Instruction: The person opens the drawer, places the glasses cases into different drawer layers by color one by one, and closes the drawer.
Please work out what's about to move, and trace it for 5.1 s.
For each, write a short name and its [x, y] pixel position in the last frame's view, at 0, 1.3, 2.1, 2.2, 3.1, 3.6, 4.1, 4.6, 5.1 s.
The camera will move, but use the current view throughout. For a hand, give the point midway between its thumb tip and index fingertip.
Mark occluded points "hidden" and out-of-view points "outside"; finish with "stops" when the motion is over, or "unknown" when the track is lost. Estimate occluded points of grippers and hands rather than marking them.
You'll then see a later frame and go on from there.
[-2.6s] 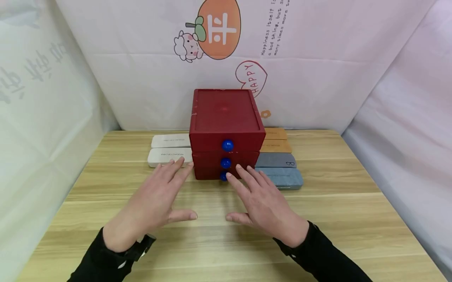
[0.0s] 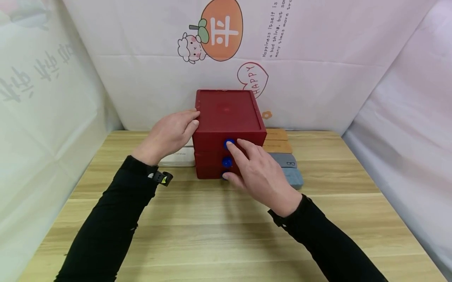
red drawer with blue knob: [225, 140] [220, 141] [222, 143] [222, 143] [228, 149] [230, 152] [231, 155] [231, 158] [232, 162]
right hand: [231, 160] [229, 147] [231, 149] [231, 149] [232, 159] [232, 166] [233, 172] [233, 177] [233, 183]

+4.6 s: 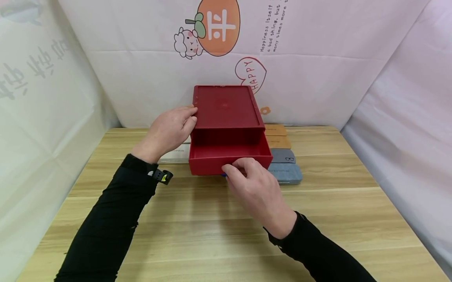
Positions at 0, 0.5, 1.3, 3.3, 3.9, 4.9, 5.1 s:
red drawer with blue knob: [230, 154] [230, 158] [231, 161] [231, 167] stops
right hand: [232, 174] [232, 179] [233, 187] [233, 199] [232, 201] [274, 164] [283, 156]

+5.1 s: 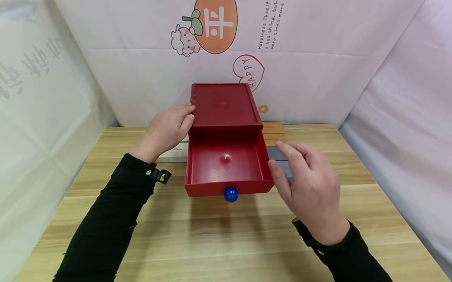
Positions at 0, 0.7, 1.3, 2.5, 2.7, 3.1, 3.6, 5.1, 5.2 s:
light blue glasses case: [285, 169] [285, 169] [285, 169] [278, 171] [278, 171] [279, 171] [279, 172] [284, 116] [272, 112]
right hand: [280, 154] [289, 145] [279, 164] [276, 172] [276, 172] [277, 172] [278, 177] [303, 133] [296, 131]

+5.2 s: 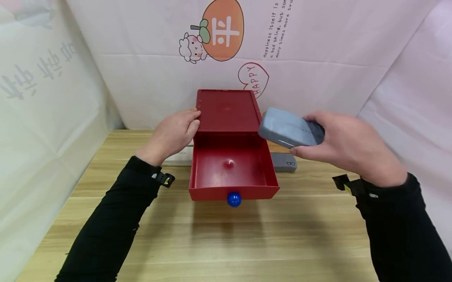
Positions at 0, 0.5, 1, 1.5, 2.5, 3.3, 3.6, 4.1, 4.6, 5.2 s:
light blue glasses case: [291, 130] [238, 146] [228, 152] [226, 155] [225, 153] [225, 144] stops
right hand: [300, 138] [250, 150] [237, 155] [235, 160] [235, 160] [244, 151] [245, 151] [245, 151] [262, 127] [280, 145]

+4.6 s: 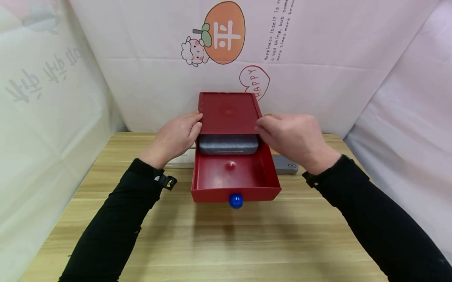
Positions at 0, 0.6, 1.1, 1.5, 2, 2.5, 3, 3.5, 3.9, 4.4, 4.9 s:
right hand: [263, 129] [282, 146] [278, 164] [277, 167] stops

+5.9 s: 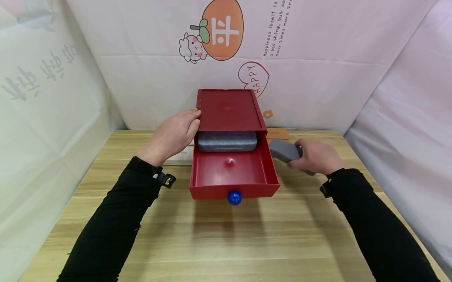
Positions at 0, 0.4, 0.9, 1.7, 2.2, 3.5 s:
gray glasses case: [291, 154] [301, 138] [304, 117] [243, 130] [228, 150] [227, 158]
right hand: [296, 157] [305, 141] [308, 119] [253, 133] [236, 151] [230, 159]

